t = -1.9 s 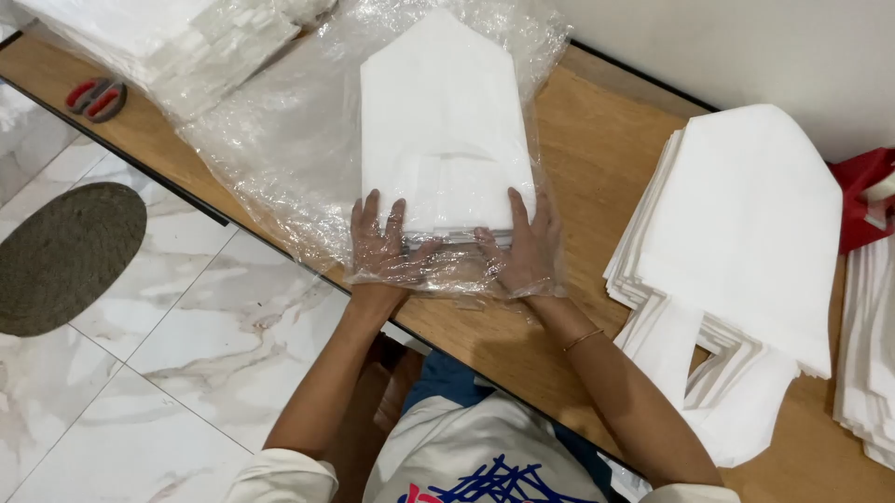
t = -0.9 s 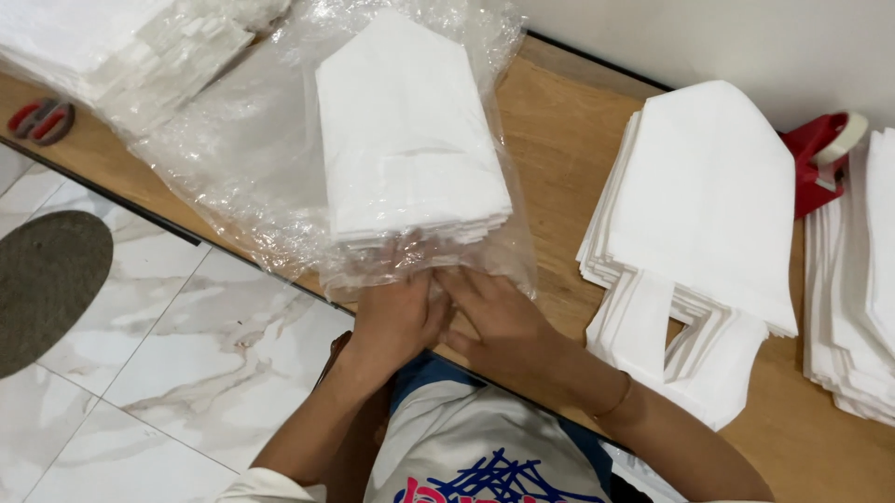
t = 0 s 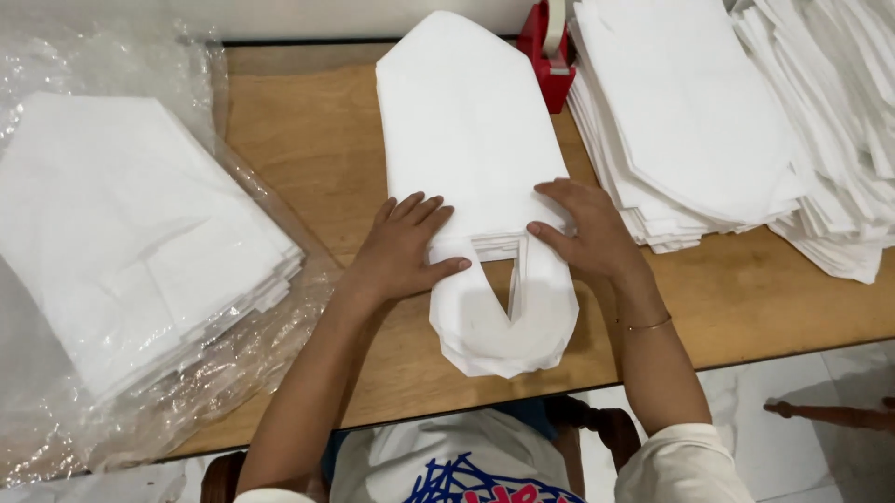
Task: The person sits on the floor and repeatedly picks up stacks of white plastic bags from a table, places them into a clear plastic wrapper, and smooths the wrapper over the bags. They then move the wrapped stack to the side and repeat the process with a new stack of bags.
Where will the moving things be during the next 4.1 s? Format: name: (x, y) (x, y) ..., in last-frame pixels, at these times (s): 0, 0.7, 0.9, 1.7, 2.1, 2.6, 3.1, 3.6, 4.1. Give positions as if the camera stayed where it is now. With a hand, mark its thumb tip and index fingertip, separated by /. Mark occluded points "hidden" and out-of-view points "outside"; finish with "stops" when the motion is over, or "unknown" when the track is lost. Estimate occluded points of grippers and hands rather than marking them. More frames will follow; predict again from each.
bunch of white bags: (473, 147) (472, 147) (473, 143) (474, 139) (466, 120) (536, 93) (577, 133) (543, 148) (514, 175)
left hand: (468, 264)/(450, 212) (425, 240)/(441, 223) (420, 227)/(438, 210) (428, 224)/(419, 216) (439, 181)/(423, 177) (480, 220)/(514, 202) (504, 269)/(537, 254) (542, 289)/(557, 280) (537, 261)/(567, 258)
right hand: (531, 227)/(537, 189) (541, 229)/(540, 197) (549, 242)/(559, 196) (564, 212)/(585, 208) (568, 199)/(562, 183) (530, 197)/(549, 184) (691, 161)/(666, 118) (622, 170)/(639, 127) (628, 174)/(635, 140)

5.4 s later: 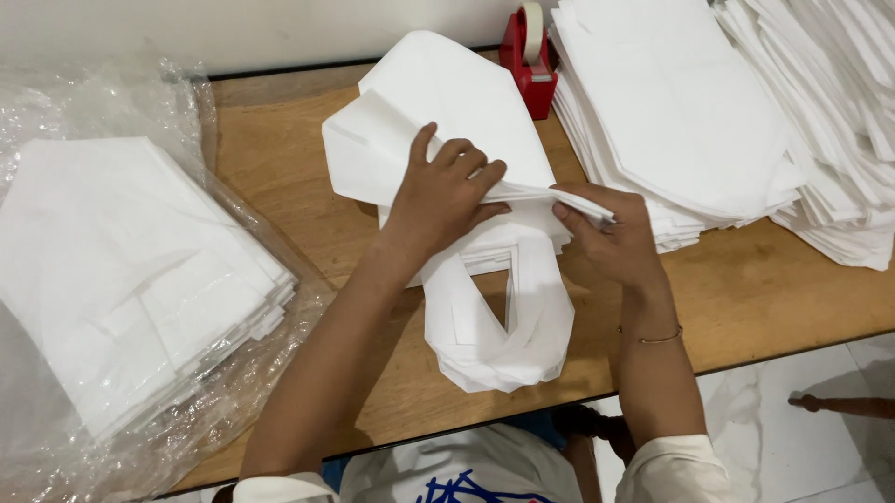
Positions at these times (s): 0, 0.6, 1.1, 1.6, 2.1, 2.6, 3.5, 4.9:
clear plastic wrapper: (151, 300) (151, 300) (151, 300) (151, 300) (135, 316) (145, 318) (103, 325) (123, 314)
bunch of white bags: (454, 175) (483, 205) (430, 227) (375, 269) (392, 365) (365, 398) (90, 334) (133, 263)
left hand: (505, 206)/(498, 172) (414, 186)/(410, 167) (387, 209)/(363, 206) (199, 344)/(135, 265) (139, 395)/(163, 387) (109, 300)/(102, 289) (175, 407)/(161, 385) (208, 433)/(214, 410)
right hand: (556, 210)/(550, 190) (611, 195)/(636, 172) (553, 251)/(546, 214) (486, 300)/(480, 281) (539, 406)/(516, 369) (517, 435)/(482, 381) (204, 502)/(180, 367) (219, 360)/(172, 338)

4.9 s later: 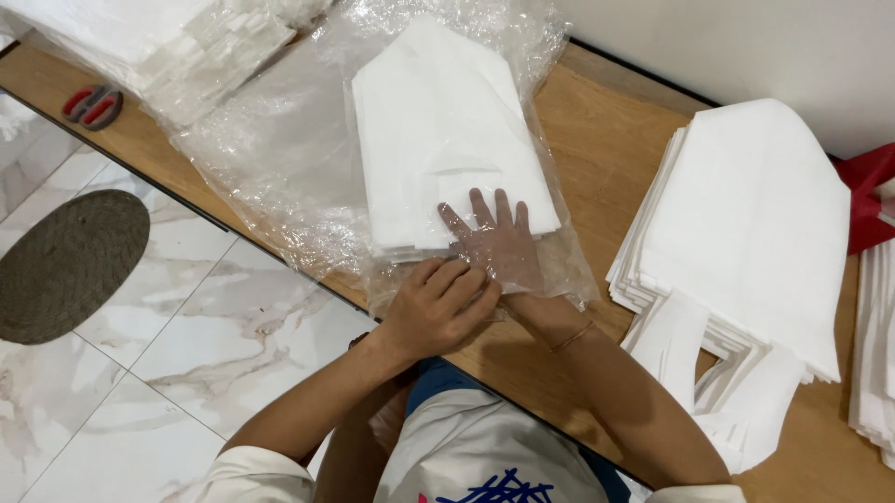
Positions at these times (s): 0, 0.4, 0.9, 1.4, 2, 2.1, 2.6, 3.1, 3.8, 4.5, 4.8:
bunch of white bags: hidden hidden hidden hidden (778, 241) (778, 241) (792, 246) (792, 243) (830, 242) (805, 236) (894, 251)
left hand: (494, 303)/(494, 289) (465, 299)/(470, 279) (323, 272)/(358, 235) (432, 338)/(440, 326) (747, 336)/(751, 269) (740, 335)/(733, 267) (675, 323)/(692, 284) (682, 294)/(707, 286) (713, 282)/(726, 268) (770, 323)/(753, 328) (760, 361)/(798, 389)
right hand: (453, 250)/(438, 211) (440, 267)/(434, 214) (469, 282)/(472, 208) (457, 279)/(461, 224) (814, 310)/(843, 283) (797, 315)/(826, 288) (787, 339)/(794, 319) (859, 368)/(835, 337) (859, 355)/(879, 367) (838, 369)/(854, 358) (882, 381)/outside

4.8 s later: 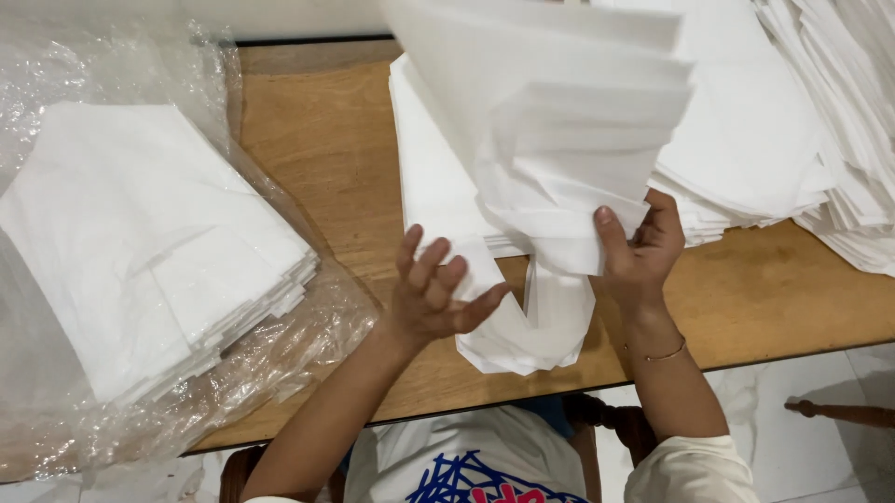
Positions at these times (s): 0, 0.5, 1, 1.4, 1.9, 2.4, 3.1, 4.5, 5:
bunch of white bags: (545, 112) (595, 116) (530, 151) (499, 158) (479, 130) (514, 182) (517, 229) (532, 194) (515, 218)
left hand: (505, 271)/(510, 297) (517, 236)/(557, 222) (511, 264)/(550, 242) (506, 244)/(519, 206) (553, 223)/(569, 177) (490, 198)/(483, 159) (430, 210)/(431, 190) (418, 179)/(423, 176) (415, 168)/(422, 162)
right hand: (607, 216)/(625, 200) (573, 239)/(572, 179) (637, 183)/(688, 135) (576, 228)/(595, 182) (558, 239)/(556, 217) (629, 214)/(667, 212) (639, 220)/(677, 192) (703, 251)/(700, 156) (700, 269)/(704, 151)

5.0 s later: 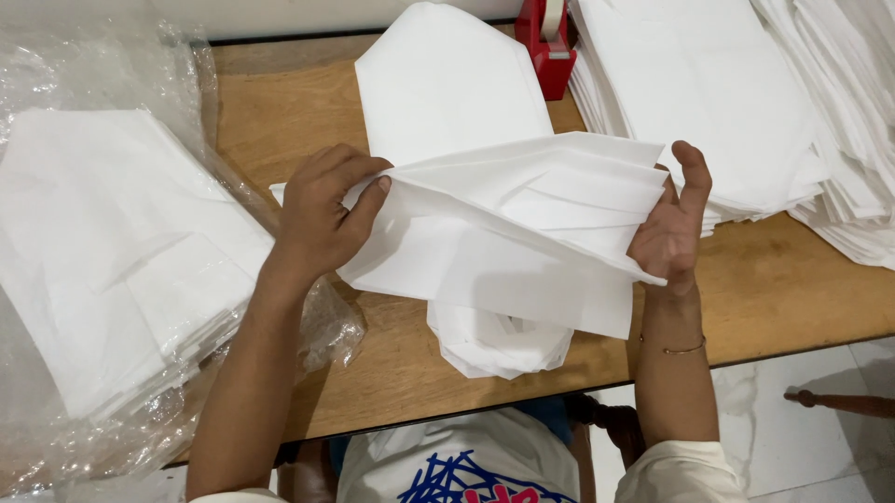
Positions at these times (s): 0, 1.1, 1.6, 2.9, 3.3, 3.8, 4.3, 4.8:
clear plastic wrapper: (151, 277) (151, 277) (151, 277) (151, 277) (151, 277) (151, 277) (134, 286) (112, 288)
bunch of white bags: (489, 224) (522, 191) (491, 193) (456, 227) (454, 242) (376, 272) (404, 333) (217, 344)
left hand: (383, 174)/(391, 167) (428, 232)/(403, 172) (420, 204)/(405, 205) (414, 213)/(402, 198) (334, 205)/(336, 191) (230, 417)/(239, 387) (84, 176)/(84, 191) (143, 253)/(144, 265)
right hand: (684, 272)/(689, 148) (624, 197)/(644, 179) (608, 223)/(671, 150) (567, 236)/(612, 231) (577, 270)/(603, 273) (506, 343)/(468, 279) (550, 414)/(525, 332) (353, 402)/(294, 354)

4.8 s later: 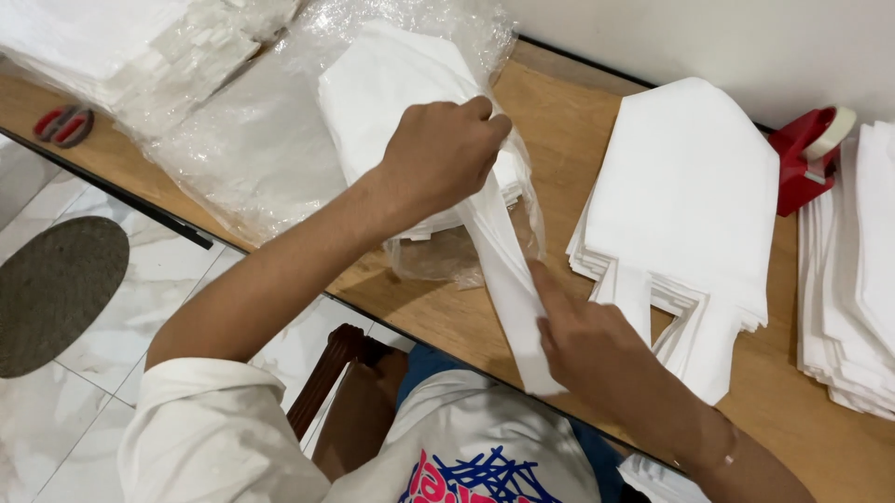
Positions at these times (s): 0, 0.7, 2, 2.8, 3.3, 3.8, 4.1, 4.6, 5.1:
clear plastic wrapper: (431, 151) (430, 140) (417, 143) (418, 141) (418, 142) (404, 142) stops
bunch of white bags: (482, 224) (434, 158) (414, 130) (410, 125) (406, 125) (395, 121) stops
left hand: (479, 138)/(475, 146) (491, 315)/(503, 286) (450, 257)/(439, 214) (456, 243)/(444, 193) (437, 241)/(435, 199) (415, 235)/(405, 189) (424, 237)/(411, 195) (418, 237)/(393, 188) (419, 231)/(393, 193)
right hand: (541, 324)/(531, 261) (503, 246)/(508, 230) (463, 241)/(444, 208) (439, 222)/(451, 174) (448, 223)/(478, 166) (446, 232)/(457, 174) (446, 233)/(463, 174) (448, 239)/(466, 170) (457, 222)/(467, 168)

